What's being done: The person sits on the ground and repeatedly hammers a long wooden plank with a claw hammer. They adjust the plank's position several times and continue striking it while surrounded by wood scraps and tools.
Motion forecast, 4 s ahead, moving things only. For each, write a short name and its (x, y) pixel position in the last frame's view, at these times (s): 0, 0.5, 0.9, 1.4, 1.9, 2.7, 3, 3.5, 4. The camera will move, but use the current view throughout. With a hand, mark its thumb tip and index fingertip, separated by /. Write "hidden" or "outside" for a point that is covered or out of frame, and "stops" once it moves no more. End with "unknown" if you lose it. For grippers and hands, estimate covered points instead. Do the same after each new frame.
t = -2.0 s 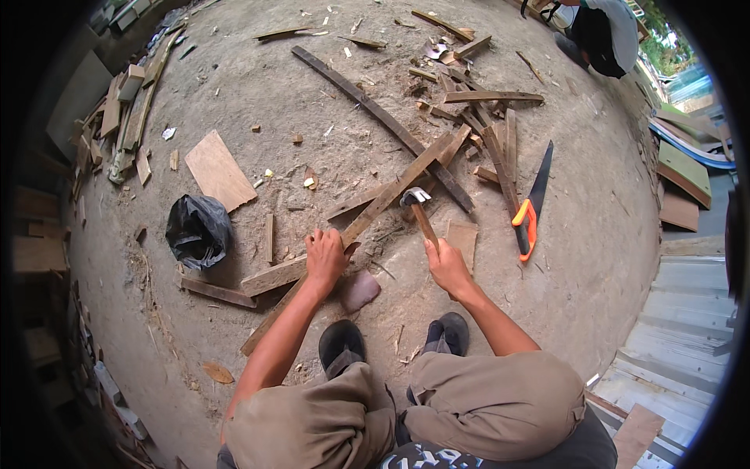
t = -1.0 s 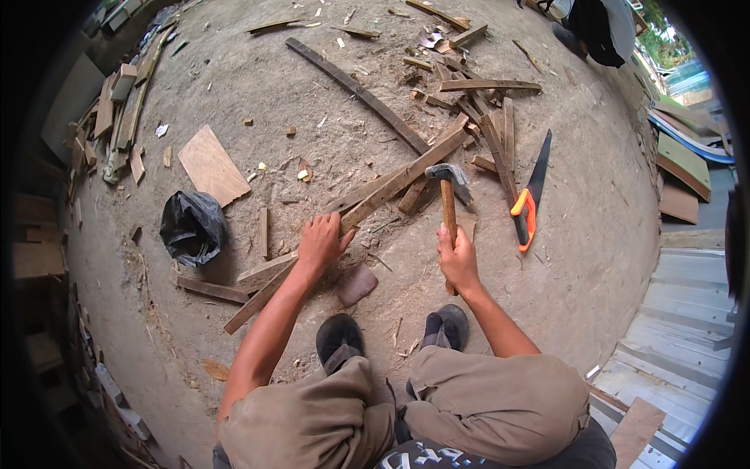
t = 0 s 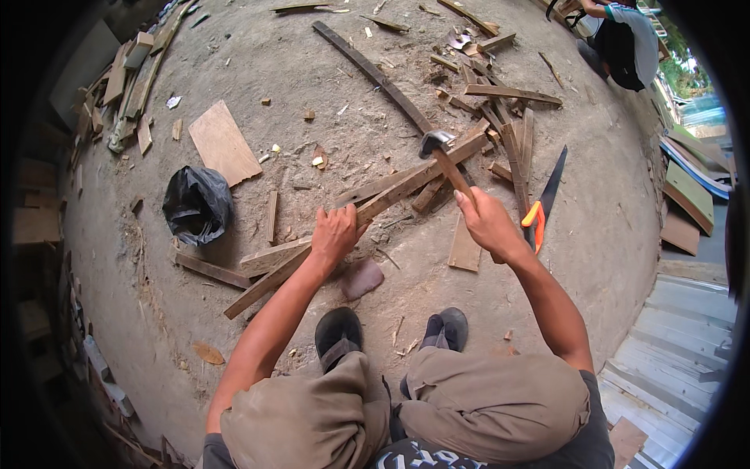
claw hammer with wooden handle: (454, 176) (469, 163) (476, 196) (481, 170) (457, 189) (464, 193) (485, 169) (468, 184) (461, 197)
right hand: (461, 190)/(468, 201) (472, 184)/(476, 197) (473, 210)/(471, 224) (471, 192)/(468, 207) (466, 194)/(473, 209) (469, 200)/(474, 207) (472, 199)/(475, 202) (463, 208)/(469, 213) (465, 209)/(469, 217)

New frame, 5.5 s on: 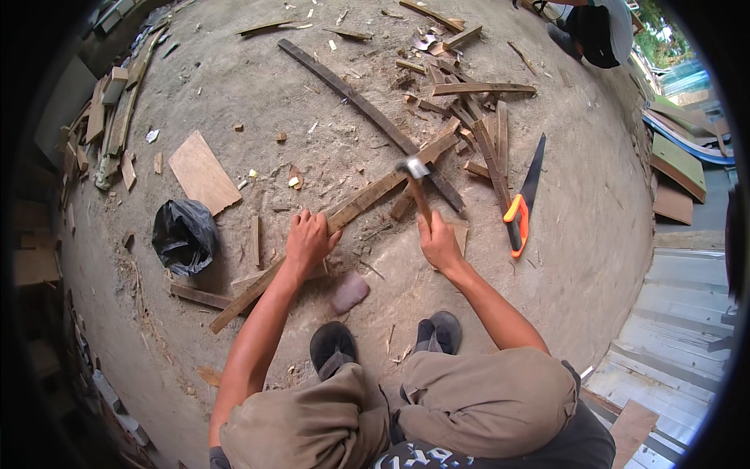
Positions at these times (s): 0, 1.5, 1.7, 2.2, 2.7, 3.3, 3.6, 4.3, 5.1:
claw hammer with wooden handle: (421, 199) (474, 153) (471, 188) (529, 158) (474, 135) (454, 155) (404, 189) (407, 192) (421, 195)
long wooden plank with nails: (341, 217) (332, 218) (335, 217) (332, 217) (328, 221) (328, 221) (329, 218) (324, 220) (343, 200)
left hand: (339, 234)/(320, 228) (334, 232)/(314, 230) (336, 231)/(316, 228) (334, 231)/(313, 230) (335, 230)/(312, 230) (341, 229)/(313, 229) (340, 227)/(312, 227) (335, 232)/(312, 233) (328, 270)/(323, 279)
right hand: (426, 215)/(430, 216) (455, 203)/(440, 184) (432, 208)/(425, 193) (483, 202)/(444, 178) (469, 188)/(436, 200) (449, 198)/(427, 217) (414, 205)/(412, 231) (415, 214)/(410, 236) (414, 236)/(423, 232)

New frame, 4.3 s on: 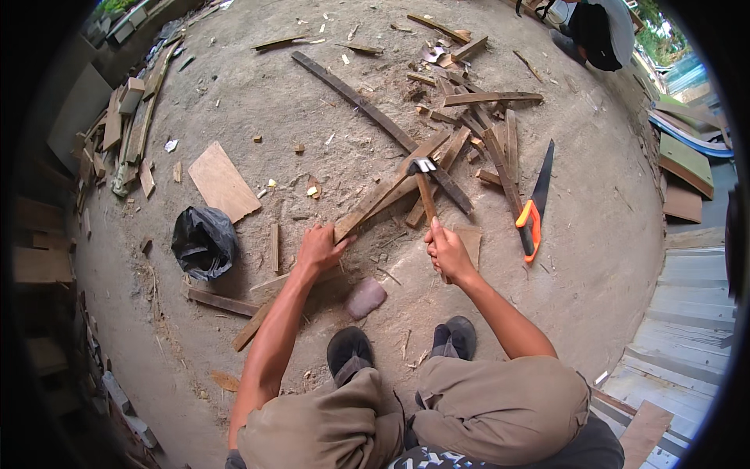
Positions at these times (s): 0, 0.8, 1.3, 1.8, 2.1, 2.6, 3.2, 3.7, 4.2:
claw hammer with wooden handle: (428, 199) (441, 201) (448, 239) (448, 215) (447, 227) (454, 220) (501, 241) (450, 259) (426, 279)
long wooden plank with nails: (346, 226) (367, 206) (365, 233) (368, 226) (360, 230) (347, 213) (240, 177) (363, 201) (378, 240)
left hand: (356, 238)/(334, 239) (351, 272)/(345, 282) (304, 310)/(297, 302) (346, 311)/(337, 306) (333, 318)/(327, 315) (318, 272)/(306, 260) (211, 238)/(205, 235) (366, 252)/(364, 247) (382, 276)/(376, 278)
right hand: (435, 221)/(430, 242) (435, 240)/(443, 237) (463, 276)/(469, 267) (460, 251)/(467, 250) (461, 271)/(465, 266) (471, 242)/(454, 271) (518, 259)/(510, 289) (472, 270)/(468, 297) (448, 283)/(446, 309)

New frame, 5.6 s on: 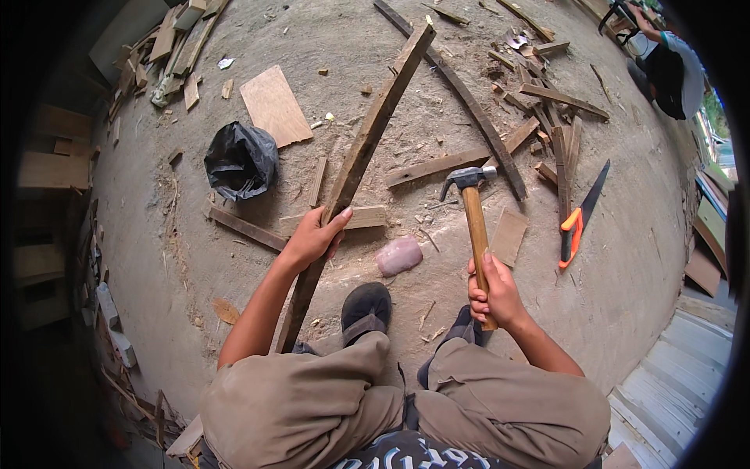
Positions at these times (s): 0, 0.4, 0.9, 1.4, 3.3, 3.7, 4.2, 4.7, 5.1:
claw hammer with wooden handle: (476, 225) (493, 198) (482, 208) (496, 209) (494, 272) stops
long wooden plank with nails: (349, 178) (393, 184) (399, 184) (393, 178) (375, 214) stops
small metal nail: hidden hidden hidden hidden hidden (517, 231) (475, 244) (424, 246) (239, 171)
left hand: (351, 212)/(340, 229) (372, 245)/(356, 255) (370, 244)/(358, 247) (362, 226)/(347, 216) (411, 250)/(412, 230) (412, 250)/(414, 236) (421, 260)/(424, 242) (404, 241)/(403, 236) (242, 167)/(249, 174)
right hand: (488, 251)/(471, 273) (505, 223)/(482, 244) (495, 229)/(473, 252) (506, 229)/(490, 255) (484, 241)/(488, 231) (516, 246)/(524, 231) (480, 250)/(483, 247) (449, 263)/(450, 251) (489, 249)/(495, 238)

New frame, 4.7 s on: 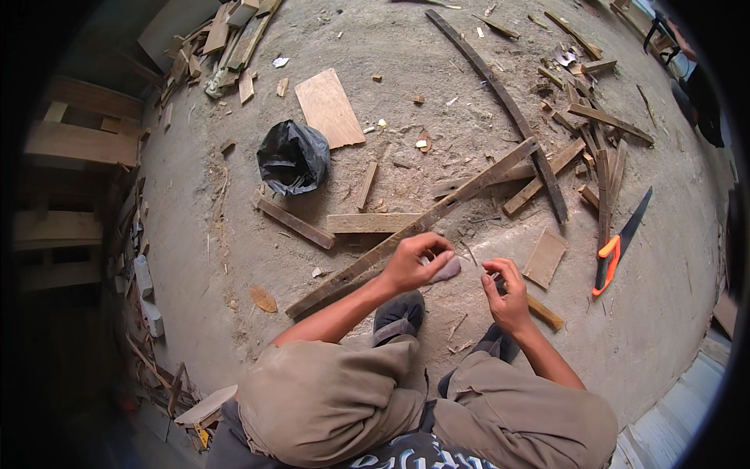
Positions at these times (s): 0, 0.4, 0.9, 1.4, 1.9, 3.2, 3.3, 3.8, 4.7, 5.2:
claw hammer with wooden handle: (534, 306) (534, 306) (520, 288) (521, 283) (566, 219) (564, 201) (567, 199) (567, 190) (554, 199) (598, 196)
long wooden plank with nails: (417, 225) (417, 225) (439, 209) (468, 220) stops
small metal nail: (464, 258) (292, 166) hidden hidden hidden hidden hidden hidden hidden hidden
left hand: (445, 251)/(446, 246) (296, 163)/(302, 170) (442, 223)/(438, 199) (463, 234)/(462, 216) (466, 233)/(455, 224) (463, 235)/(455, 224) (461, 236)/(452, 224) stops
right hand: (486, 277)/(488, 266) (527, 268)/(534, 258) (520, 306)/(530, 294) (510, 309)/(510, 304) (540, 260)/(530, 267) (547, 256)/(536, 266) (545, 252)/(531, 268) (547, 247)/(533, 264) (540, 250)/(527, 270) (577, 252)/(557, 264)

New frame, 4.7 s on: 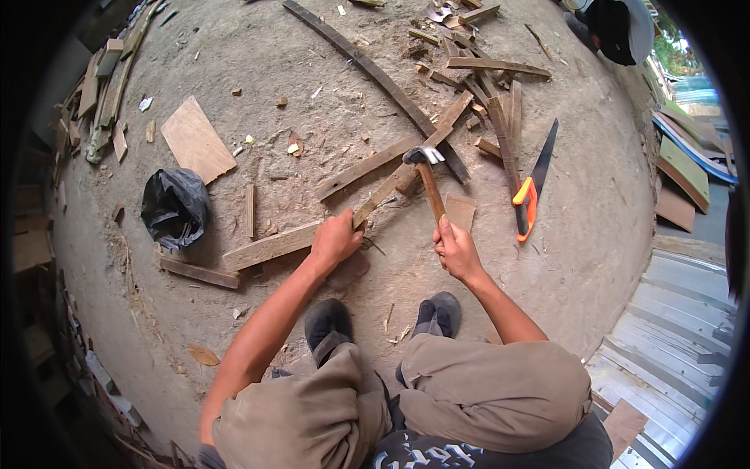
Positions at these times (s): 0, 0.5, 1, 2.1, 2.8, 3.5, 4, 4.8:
claw hammer with wooden handle: (432, 191) (488, 181) (467, 194) (481, 228) (458, 181) (444, 194) (473, 221) (543, 175)
long wooden plank with nails: (362, 212) (364, 212) (362, 211) (364, 212) (336, 208) (328, 216) (359, 232) (277, 194)
left hand: (363, 230)/(348, 224) (365, 229)/(349, 226) (365, 227)/(347, 228) (366, 228)/(348, 226) (340, 215)/(339, 215) (337, 258)/(328, 240) (346, 316)/(335, 299) (281, 283)/(272, 272)
right hand: (446, 220)/(439, 243) (487, 213)/(469, 230) (465, 231)/(450, 241) (461, 243)/(445, 245) (441, 215)/(445, 211) (438, 247)/(442, 228) (477, 289)/(475, 264) (543, 222)/(541, 206)

